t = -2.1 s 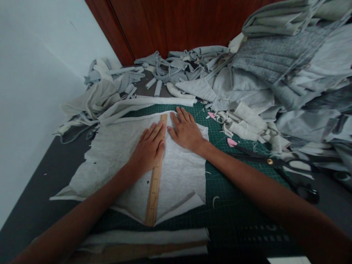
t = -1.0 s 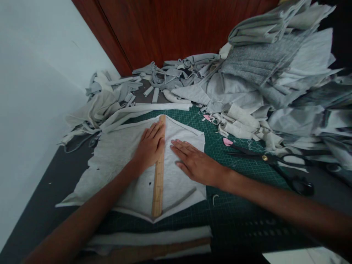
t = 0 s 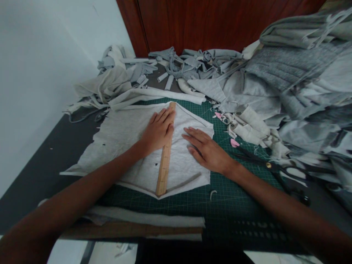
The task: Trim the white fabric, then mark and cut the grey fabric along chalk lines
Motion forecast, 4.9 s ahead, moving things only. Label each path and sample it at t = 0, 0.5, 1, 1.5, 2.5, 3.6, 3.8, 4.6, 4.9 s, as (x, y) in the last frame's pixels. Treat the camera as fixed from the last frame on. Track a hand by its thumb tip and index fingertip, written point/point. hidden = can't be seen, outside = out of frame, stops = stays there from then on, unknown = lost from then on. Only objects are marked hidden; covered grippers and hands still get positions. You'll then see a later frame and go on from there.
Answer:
pink tailor's chalk: (234, 143) (234, 143) (234, 142) (203, 138) (173, 142) hidden hidden (176, 139) (177, 146)
right hand: (189, 149)/(182, 137) (229, 163)/(223, 159) (232, 142)/(236, 142) (204, 139)/(201, 139) (175, 138)/(174, 141) (171, 154)/(172, 156) (171, 158)/(173, 160) (173, 141)/(175, 141) (174, 148)/(175, 148)

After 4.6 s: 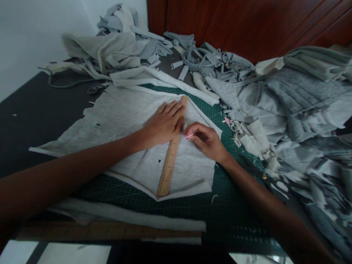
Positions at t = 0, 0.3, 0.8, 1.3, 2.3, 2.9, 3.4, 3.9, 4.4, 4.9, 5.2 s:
light grey fabric panel: (143, 139) (143, 139) (149, 138) (173, 147) (165, 143) (155, 143) (157, 144) (156, 142) stops
short wooden ruler: (173, 146) (171, 147) (172, 149) (178, 158) (172, 148) (165, 137) (163, 138) stops
pink tailor's chalk: (189, 136) (187, 144) (190, 149) (212, 158) (203, 134) (200, 155) (207, 156) (199, 148) (192, 147) (187, 153) (184, 157)
left hand: (181, 121)/(184, 106) (180, 121)/(184, 108) (186, 126)/(191, 113) (200, 145)/(211, 134) (145, 125)/(156, 113) (167, 138)/(183, 139) (179, 144)/(193, 143) (178, 136)/(190, 138) (178, 142)/(186, 142) (175, 146)/(182, 144) (173, 146)/(183, 141)
right hand: (185, 137)/(186, 138) (185, 145)/(185, 145) (185, 153)/(186, 154) (208, 162)/(206, 161) (200, 134)/(198, 136) (197, 159)/(195, 160) (203, 158)/(202, 158) (197, 151)/(194, 151) (191, 149)/(186, 148) (186, 156)/(182, 156) (184, 159)/(179, 159)

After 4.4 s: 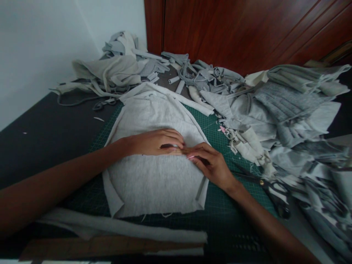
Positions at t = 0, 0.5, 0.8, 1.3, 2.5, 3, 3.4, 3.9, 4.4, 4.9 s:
light grey fabric panel: (156, 154) (156, 154) (156, 154) (157, 153) (142, 140) (142, 136) (141, 134) (139, 133) (139, 135) (141, 144)
short wooden ruler: (161, 150) (162, 150) (163, 149) (163, 151) (142, 139) (143, 137) (144, 134) (142, 134) (144, 135) (146, 139)
pink tailor's chalk: (191, 157) (187, 163) (184, 167) (211, 163) (177, 148) (174, 141) (169, 152) (169, 152) (227, 156) (165, 188)
left hand: (178, 152)/(186, 152) (175, 156)/(182, 153) (174, 156)/(183, 151) (176, 155)/(187, 151) (159, 143)/(168, 137) (156, 139)/(159, 137) (155, 132)/(160, 128) (153, 129)/(159, 127) (156, 134)/(161, 134) (156, 148)/(166, 145)
right hand: (191, 159)/(186, 158) (186, 166)/(182, 166) (184, 169)/(180, 169) (211, 162)/(209, 165) (175, 150)/(174, 152) (173, 142)/(170, 145) (169, 152)/(166, 156) (170, 154)/(166, 156) (225, 158)/(220, 158) (169, 185)/(161, 185)

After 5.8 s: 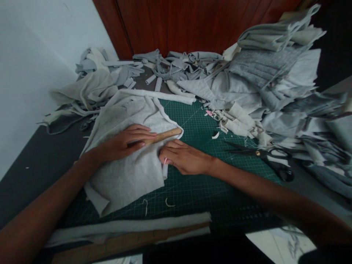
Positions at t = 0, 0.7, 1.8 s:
light grey fabric panel: (129, 150) (159, 151) (158, 152)
short wooden ruler: (132, 145) (157, 143) (155, 145)
pink tailor's chalk: (166, 161) (215, 174) (179, 143)
left hand: (146, 145)/(157, 138) (173, 144)/(185, 140) (173, 141)/(176, 142)
right hand: (165, 162)/(165, 166) (215, 175)/(214, 181) (176, 144)/(176, 145)

